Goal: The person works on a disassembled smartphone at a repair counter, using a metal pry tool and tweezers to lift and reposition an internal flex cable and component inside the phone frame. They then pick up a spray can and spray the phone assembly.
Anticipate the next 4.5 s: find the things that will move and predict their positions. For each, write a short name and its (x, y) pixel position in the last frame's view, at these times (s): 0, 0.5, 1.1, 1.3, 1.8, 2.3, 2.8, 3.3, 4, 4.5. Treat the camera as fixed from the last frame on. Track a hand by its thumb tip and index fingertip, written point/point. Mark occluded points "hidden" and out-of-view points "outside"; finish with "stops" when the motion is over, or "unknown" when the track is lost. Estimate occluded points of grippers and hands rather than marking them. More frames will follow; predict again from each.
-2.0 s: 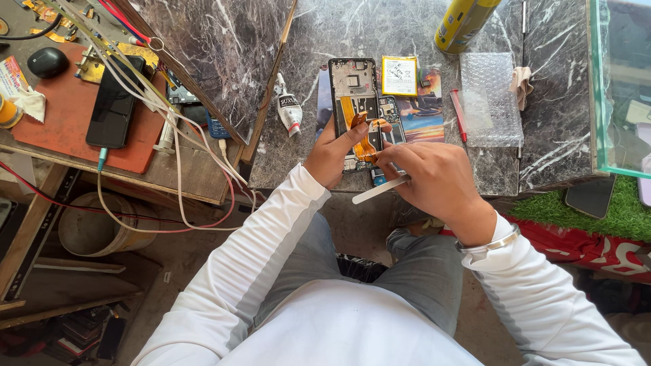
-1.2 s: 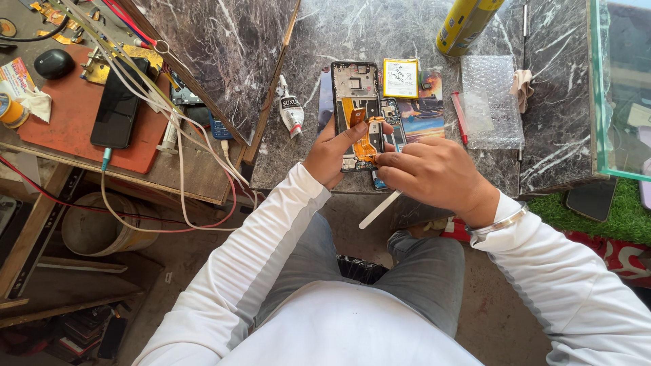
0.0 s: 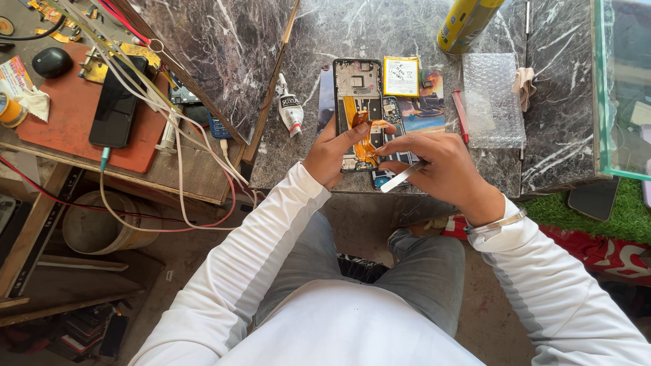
metal tweezers: (412, 170) (413, 171) (410, 169) (413, 172) (410, 162) (408, 192) (401, 191) (392, 193) (410, 185) (409, 181)
left hand: (361, 125)/(367, 108) (362, 127)/(368, 107) (363, 127)/(367, 105) (363, 126)/(368, 107) (369, 138)/(369, 106) (367, 130)/(371, 106) (368, 131)/(368, 108) (370, 131)/(372, 107) (360, 150)/(363, 102) (362, 153)/(365, 103)
right hand: (386, 169)/(385, 150) (382, 169)/(384, 147) (384, 170)/(383, 152) (385, 169)/(384, 151) (394, 154)/(395, 135) (391, 170)/(394, 164) (388, 174)/(392, 169) (390, 177)/(388, 169) (384, 172)/(392, 156) (387, 174)/(388, 155)

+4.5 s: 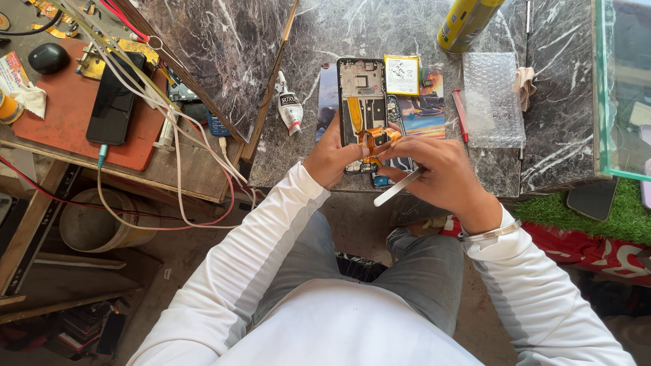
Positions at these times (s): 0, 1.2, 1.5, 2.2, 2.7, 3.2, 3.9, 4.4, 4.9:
metal tweezers: (408, 180) (437, 137) (475, 109) (454, 98) (519, 157) (458, 183) (442, 190) (432, 192) (427, 196)
curved orange flex cable: (384, 140) (436, 141) (439, 117) (429, 104) (453, 114) stops
left hand: (361, 151)/(365, 101) (365, 140)/(374, 108) (366, 142)/(374, 113) (364, 144)/(373, 114) (367, 142)/(375, 109) (364, 142)/(371, 111) (364, 143)/(370, 110) (361, 139)/(375, 105) (362, 137)/(375, 104)
right hand: (386, 173)/(387, 155) (422, 131)/(427, 127) (450, 112)/(454, 102) (453, 99)/(462, 86) (520, 139)/(466, 142) (421, 174)/(418, 163) (398, 180)/(401, 167) (393, 180)/(397, 168) (391, 181)/(397, 168)

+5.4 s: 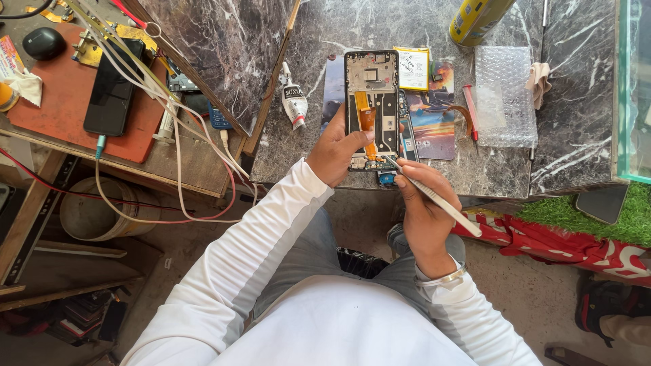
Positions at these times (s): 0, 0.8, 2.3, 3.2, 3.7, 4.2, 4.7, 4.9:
metal tweezers: (433, 195) (448, 198) (452, 169) (415, 162) (419, 197) (459, 163) (470, 148) (469, 150)
small circuit board with black wire: (386, 163) (386, 163) (385, 162) (386, 160) (393, 167) (403, 151) (403, 148) (401, 144)
right hand: (398, 178)/(405, 167) (419, 178)/(423, 170) (421, 162)/(418, 158) (392, 166)/(394, 149) (402, 179)/(400, 167) (405, 157)/(410, 149) (415, 151)/(415, 144) (413, 154)/(414, 146)

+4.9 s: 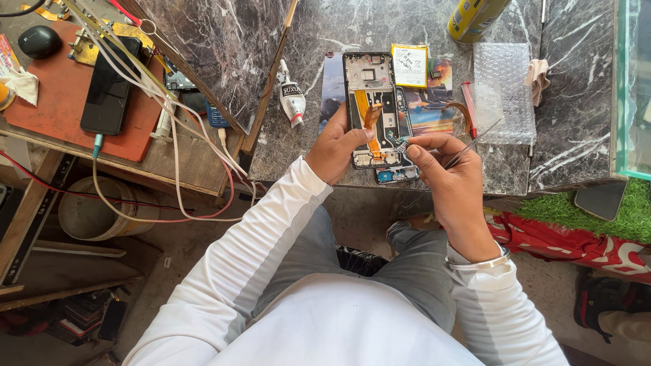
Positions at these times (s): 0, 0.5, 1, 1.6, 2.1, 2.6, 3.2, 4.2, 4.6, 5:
metal tweezers: (468, 147) (422, 177) (435, 162) (431, 158) (514, 175) (465, 184) (465, 175) (466, 189) (473, 153) (465, 129)
small circuit board with black wire: (400, 141) (387, 145) (398, 145) (400, 146) (397, 157) (397, 158) (397, 160) hidden hidden hidden
left hand: (369, 133)/(377, 98) (369, 133)/(377, 100) (370, 136)/(376, 105) (368, 135)/(369, 97) (374, 134)/(378, 103) (372, 135)/(376, 103) (373, 134)/(376, 102) (376, 136)/(377, 101) (376, 138)/(380, 101) (379, 145)/(386, 108)
right hand: (412, 151)/(412, 144) (384, 174)/(392, 143) (405, 153)/(410, 145) (406, 152)/(410, 142) (506, 152)/(463, 163) (425, 166)/(430, 155) (431, 159)/(428, 152) (426, 164)/(436, 157) (435, 135)/(445, 122) (424, 112)/(430, 106)

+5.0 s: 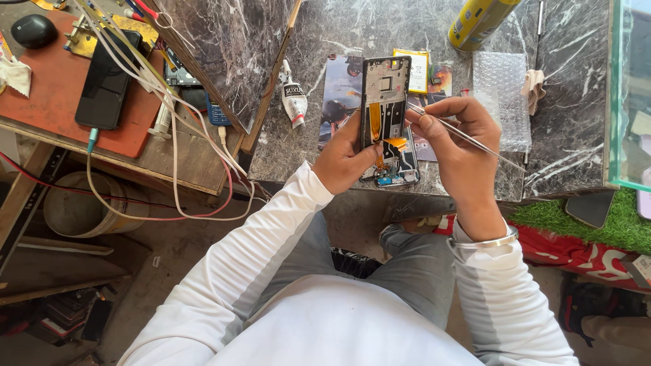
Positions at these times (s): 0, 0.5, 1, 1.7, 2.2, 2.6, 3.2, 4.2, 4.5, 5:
black phone frame with orange ribbon: (384, 114) (387, 118) (388, 118) (376, 114) (358, 106) (354, 105) (352, 104) (355, 105) (355, 105) (369, 109)
metal tweezers: (464, 135) (465, 138) (466, 137) (453, 152) (437, 195) (435, 220) (518, 198) (492, 178) (496, 182) (464, 179)
left hand: (378, 149)/(386, 112) (387, 159)/(386, 100) (391, 160)/(387, 99) (382, 152)/(378, 101) (362, 127)/(367, 97) (362, 124)/(364, 93) (358, 121)/(361, 93) (363, 125)/(362, 91) (364, 126)/(360, 90) (359, 137)/(374, 101)
right hand: (424, 117)/(429, 111) (417, 118)/(425, 114) (416, 117)/(424, 116) (411, 135)/(414, 135) (394, 174)/(401, 175) (389, 198)/(397, 197) (476, 167)/(480, 170) (465, 158)/(458, 149) (478, 167)/(461, 151) (441, 154)/(435, 151)

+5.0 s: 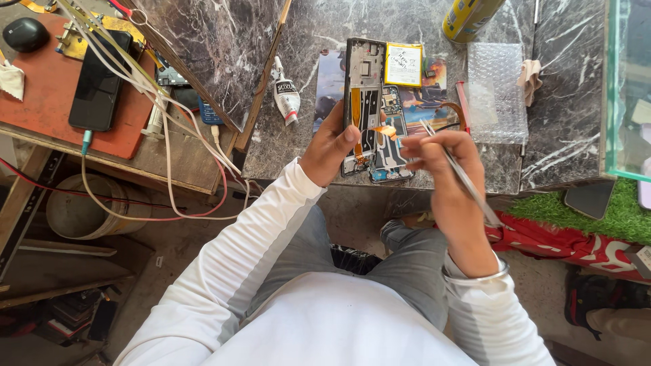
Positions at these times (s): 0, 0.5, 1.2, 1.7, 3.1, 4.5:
black phone frame with orange ribbon: (363, 105) (379, 113) (382, 117) (376, 112) (353, 102) (346, 99)
metal tweezers: (460, 173) (441, 128) (448, 122) (448, 126) (471, 197) (494, 107)
left hand: (353, 133)/(369, 96) (368, 165)/(378, 93) (373, 171)/(386, 95) (368, 159)/(376, 91) (361, 135)/(360, 89) (345, 117)/(351, 82)
right hand: (437, 148)/(431, 145) (402, 102)/(425, 93) (399, 104)/(423, 96) (403, 107)/(427, 97) (423, 171)/(458, 168) (448, 87)/(474, 77)

